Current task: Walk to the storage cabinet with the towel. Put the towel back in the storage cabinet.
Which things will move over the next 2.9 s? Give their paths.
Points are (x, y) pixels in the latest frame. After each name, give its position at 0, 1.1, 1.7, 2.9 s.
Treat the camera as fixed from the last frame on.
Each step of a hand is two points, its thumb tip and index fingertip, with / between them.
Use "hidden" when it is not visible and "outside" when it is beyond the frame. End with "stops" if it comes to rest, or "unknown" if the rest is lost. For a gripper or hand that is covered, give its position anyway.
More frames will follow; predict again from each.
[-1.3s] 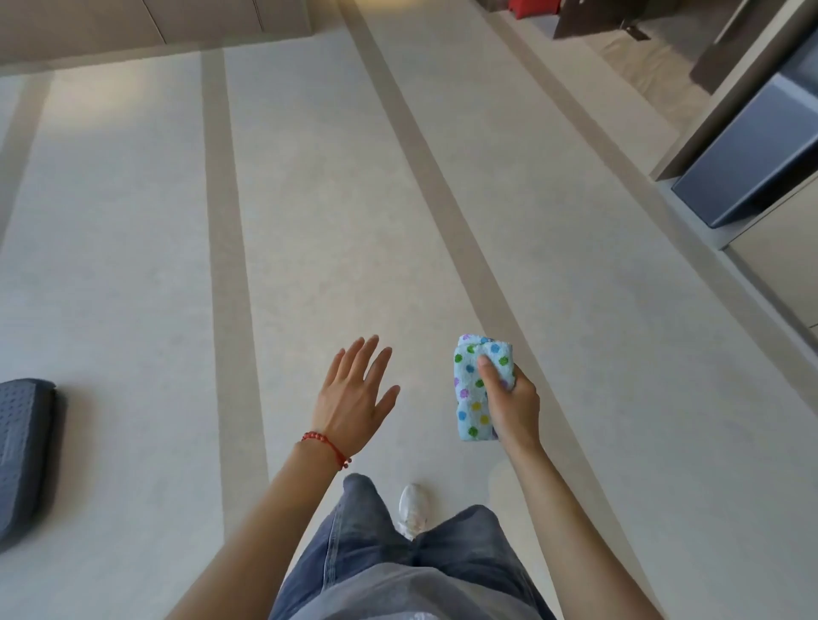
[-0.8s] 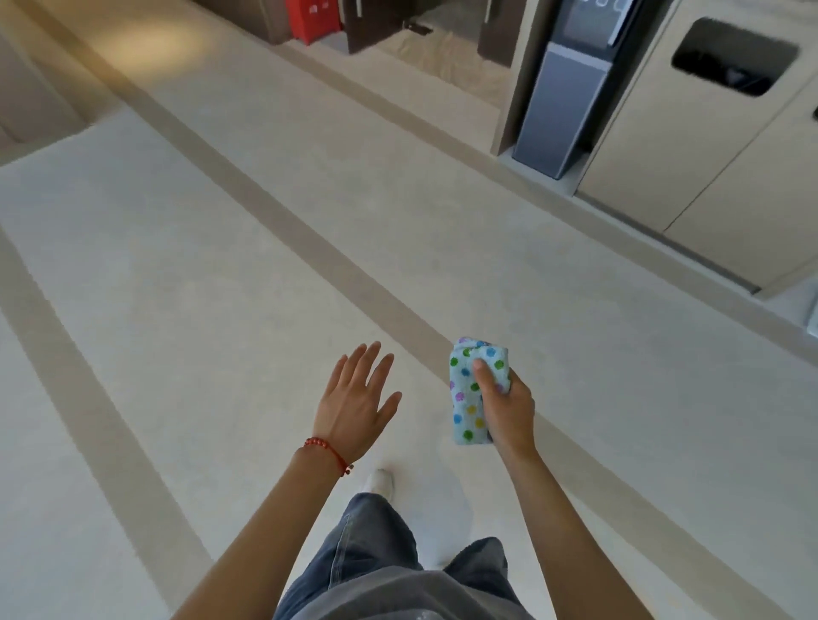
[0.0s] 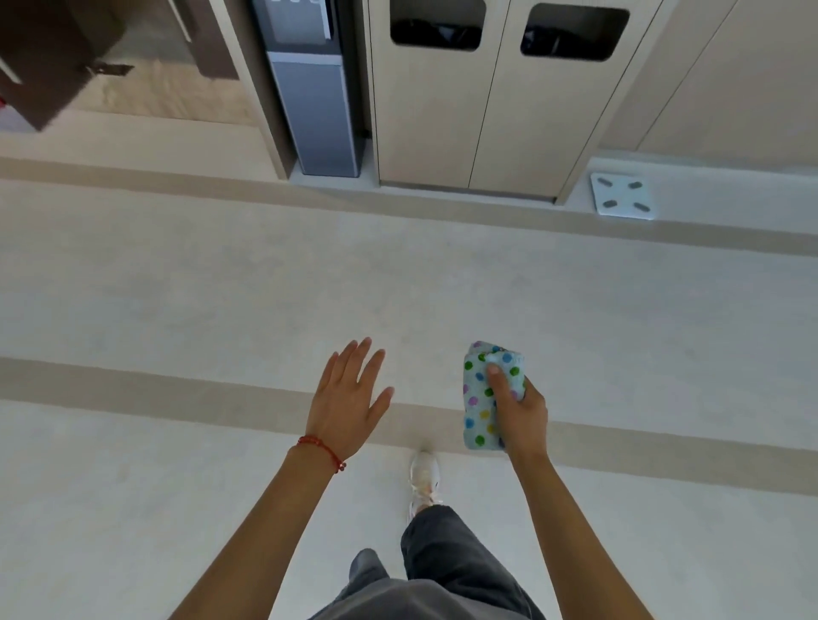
folded polka-dot towel: (489, 395) (477, 82) outside outside
left hand: (392, 376)/(375, 362) (421, 67)/(409, 83) outside outside
right hand: (494, 365)/(489, 374) (481, 63)/(479, 74) outside outside

